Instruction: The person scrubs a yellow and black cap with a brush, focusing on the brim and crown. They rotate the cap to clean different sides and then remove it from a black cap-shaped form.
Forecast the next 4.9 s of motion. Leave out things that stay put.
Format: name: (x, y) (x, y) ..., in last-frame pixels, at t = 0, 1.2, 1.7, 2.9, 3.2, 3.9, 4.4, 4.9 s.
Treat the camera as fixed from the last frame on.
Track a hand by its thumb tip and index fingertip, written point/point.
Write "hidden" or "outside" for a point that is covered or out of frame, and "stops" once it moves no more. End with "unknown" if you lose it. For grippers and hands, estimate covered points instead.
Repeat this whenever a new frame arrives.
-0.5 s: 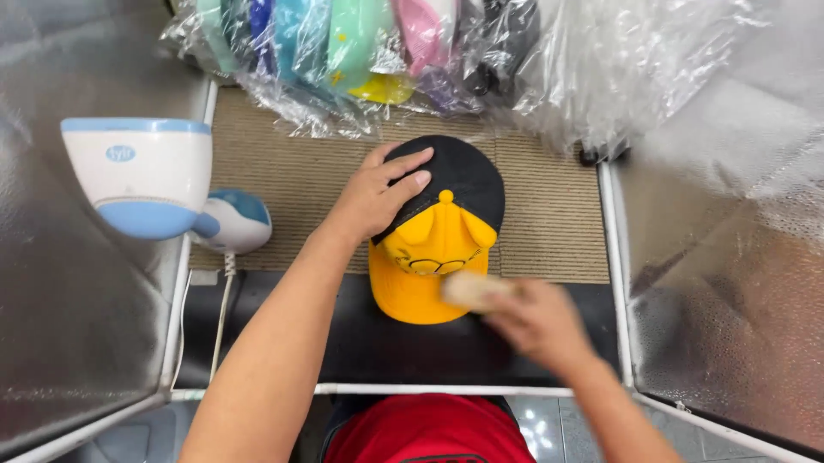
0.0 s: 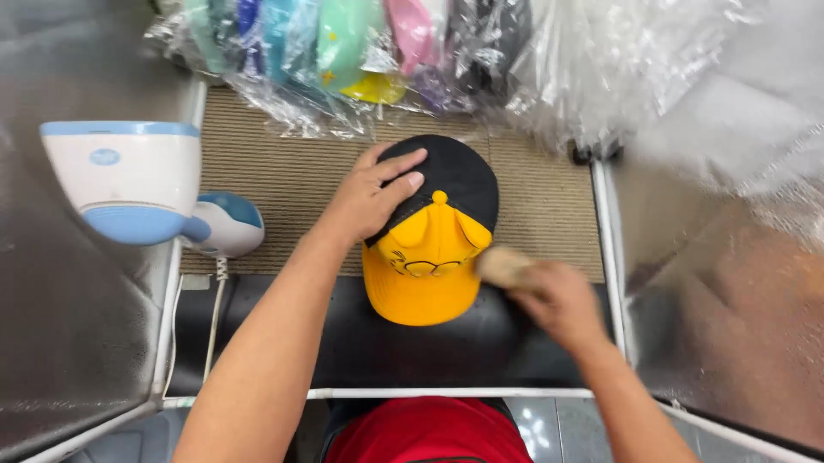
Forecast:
yellow and black cap: (430, 231) (434, 234) (433, 231) (437, 229) (465, 225) (543, 205) (540, 211) (425, 244)
wooden scrub brush: (507, 269) hidden (560, 290) stops
left hand: (416, 178)/(422, 155) (398, 196)/(351, 193) (403, 159)/(364, 160) (408, 196)/(370, 197) (434, 190)/(395, 194) (510, 169)/(474, 166) (483, 165)/(474, 171) (317, 229)/(370, 208)
right hand: (514, 296)/(519, 276) (479, 200)/(501, 197) (469, 160)/(484, 164) (476, 189)/(501, 173) (506, 185)/(526, 171) (595, 170)/(633, 158) (603, 172)/(630, 149) (500, 191)/(487, 157)

